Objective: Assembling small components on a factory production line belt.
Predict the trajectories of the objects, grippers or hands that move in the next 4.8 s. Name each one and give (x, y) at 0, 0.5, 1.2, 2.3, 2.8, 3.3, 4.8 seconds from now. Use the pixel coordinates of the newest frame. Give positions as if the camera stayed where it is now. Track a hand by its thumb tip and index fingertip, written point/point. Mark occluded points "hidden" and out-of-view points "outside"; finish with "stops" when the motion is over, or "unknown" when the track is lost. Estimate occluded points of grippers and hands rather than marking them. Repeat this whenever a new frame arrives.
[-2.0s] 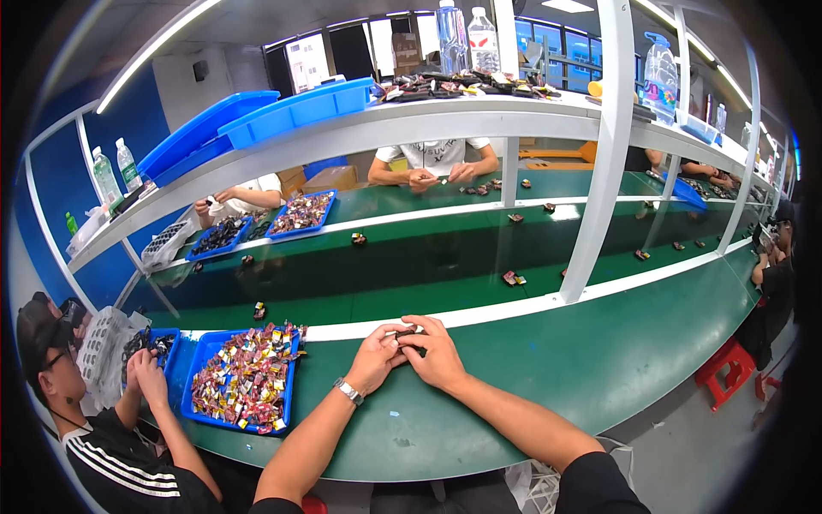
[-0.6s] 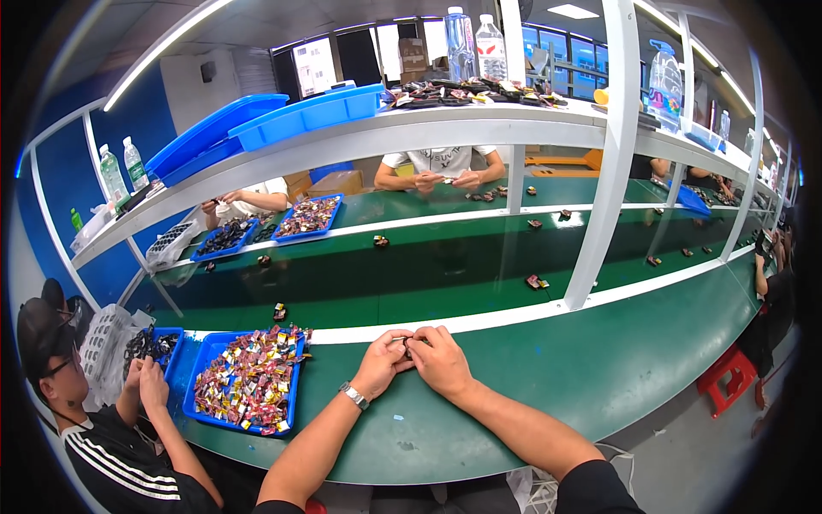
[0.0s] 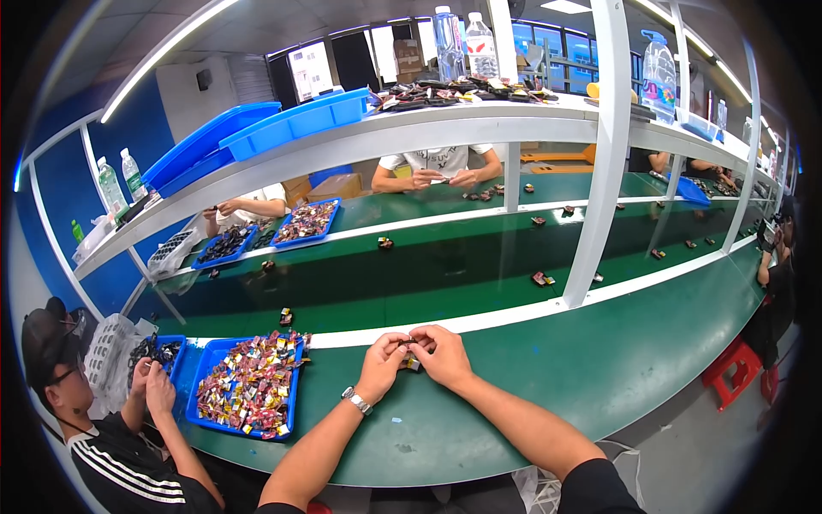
black housing with red circuit board and battery: (410, 356) (412, 351) (477, 296) stops
black housing with red circuit board and battery: (286, 316) (286, 316) (286, 316) (396, 369) (400, 345) (405, 345) (408, 350)
left hand: (404, 347)/(407, 339) (403, 348)/(403, 334) (437, 369)/(437, 355) (399, 343)/(413, 351) (394, 338)/(403, 327) (399, 341)/(402, 329) (399, 348)/(403, 335)
right hand: (413, 344)/(414, 334) (418, 341)/(417, 331) (324, 315)/(336, 300) (415, 372)/(394, 347) (409, 349)/(406, 329) (425, 350)/(408, 342) (408, 354)/(406, 348)

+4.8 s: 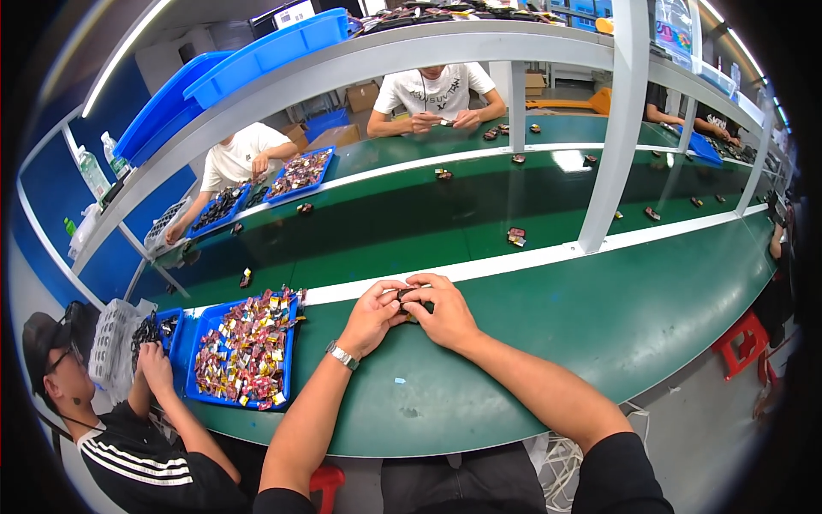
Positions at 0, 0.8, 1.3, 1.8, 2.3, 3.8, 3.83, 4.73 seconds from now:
black housing with red circuit board and battery: (408, 303) (404, 301) (402, 293) (405, 298) (407, 308) hidden hidden (542, 235)
black housing with red circuit board and battery: (245, 278) (245, 278) (245, 278) (245, 278) (245, 278) (245, 278) (245, 278) (324, 258)
left hand: (400, 301)/(404, 286) (394, 300)/(397, 288) (391, 296)/(393, 284) (397, 296)/(401, 283) (403, 299)/(407, 291) (422, 298)/(432, 294) (427, 293)/(435, 289) (439, 304)/(439, 291)
right hand: (410, 306)/(407, 300) (402, 310)/(396, 301) (402, 307)/(394, 296) (413, 295)/(413, 289) (411, 297)/(414, 287) (347, 240)/(350, 226) (339, 243)/(343, 229) (320, 255)/(326, 254)

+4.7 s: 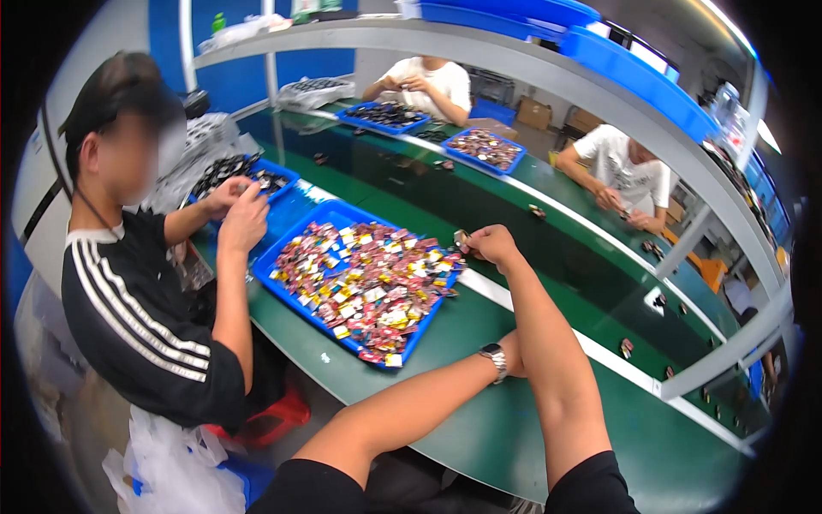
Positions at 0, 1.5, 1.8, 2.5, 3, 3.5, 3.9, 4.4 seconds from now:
black housing with red circuit board and battery: (464, 242) (578, 358) (580, 356) (580, 355) (580, 354) (580, 363) (575, 377) (577, 362)
left hand: (555, 360)/(558, 348) (540, 339)/(544, 332) (538, 338)/(543, 331) (536, 336)/(539, 327) (536, 335)/(541, 330) (536, 330)/(538, 326) (566, 356)/(567, 351) (562, 431)/(567, 423)
right hand: (470, 239)/(474, 242) (550, 350)/(557, 340) (550, 349)/(556, 338) (551, 352)/(553, 342) (548, 352)/(551, 343) (548, 355)/(552, 352) (545, 353)/(549, 350) (540, 355)/(547, 350)

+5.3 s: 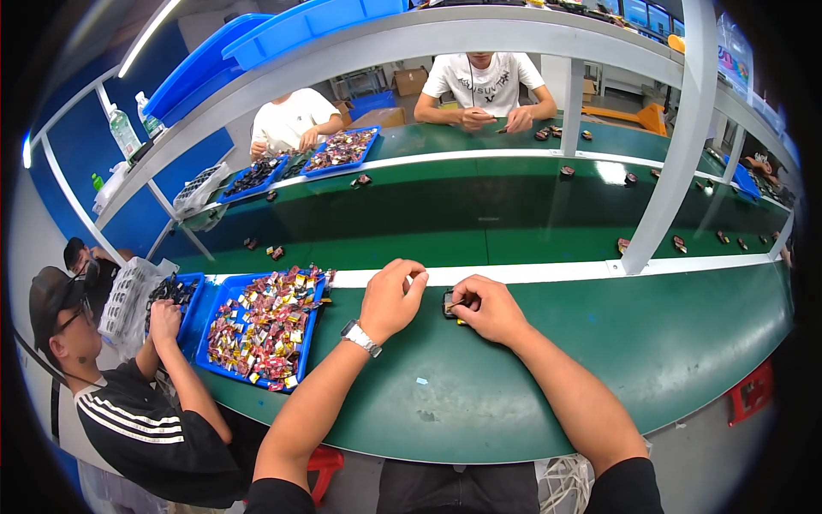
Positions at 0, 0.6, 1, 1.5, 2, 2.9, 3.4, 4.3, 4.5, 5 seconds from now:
black housing with red circuit board and battery: (455, 306) (444, 308) (438, 304) (442, 303) (442, 304) (443, 298) (430, 298) (440, 290) stops
left hand: (424, 277)/(420, 276) (442, 307)/(450, 293) (435, 299)/(448, 288) (441, 308)/(449, 288) (440, 306)/(449, 292) (438, 302)/(447, 289) (440, 302)/(452, 290) (432, 296)/(439, 284) stops

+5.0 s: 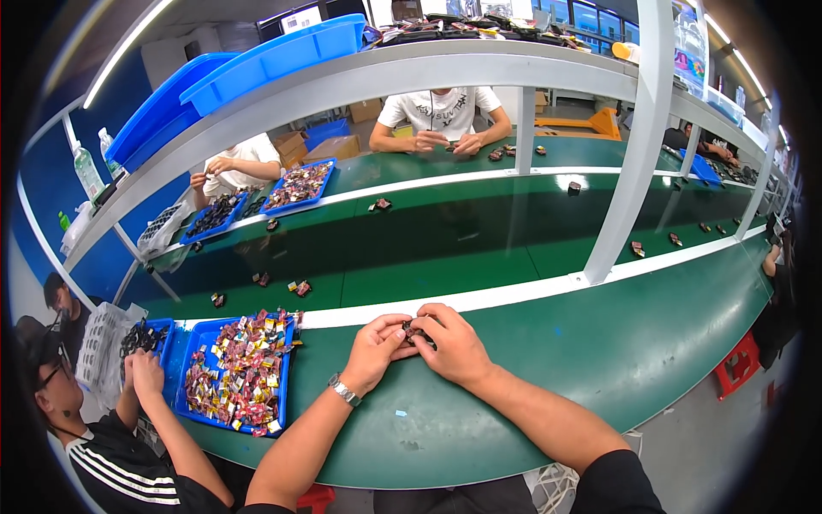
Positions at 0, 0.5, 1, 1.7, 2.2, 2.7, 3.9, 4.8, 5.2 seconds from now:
black housing with red circuit board and battery: (414, 333) (415, 341) (412, 337) (424, 294) (419, 264) stops
black housing with red circuit board and battery: (299, 288) (299, 288) (299, 288) (299, 288) (299, 288) (299, 288) (281, 278) (327, 292) (330, 286)
left hand: (403, 331)/(409, 319) (406, 332)/(411, 322) (407, 331)/(413, 323) (409, 327)/(412, 325) (417, 336)/(401, 353) (432, 358)/(419, 366) (461, 427)/(451, 426) (397, 323)/(391, 340) (367, 311)/(384, 321)
right hand: (419, 338)/(417, 326) (417, 337)/(419, 327) (417, 340)/(420, 331) (454, 278)/(454, 276) (435, 278)/(435, 267) (361, 307)/(375, 270) (364, 284)/(368, 262) (423, 318)/(428, 286) (399, 349)/(388, 313)

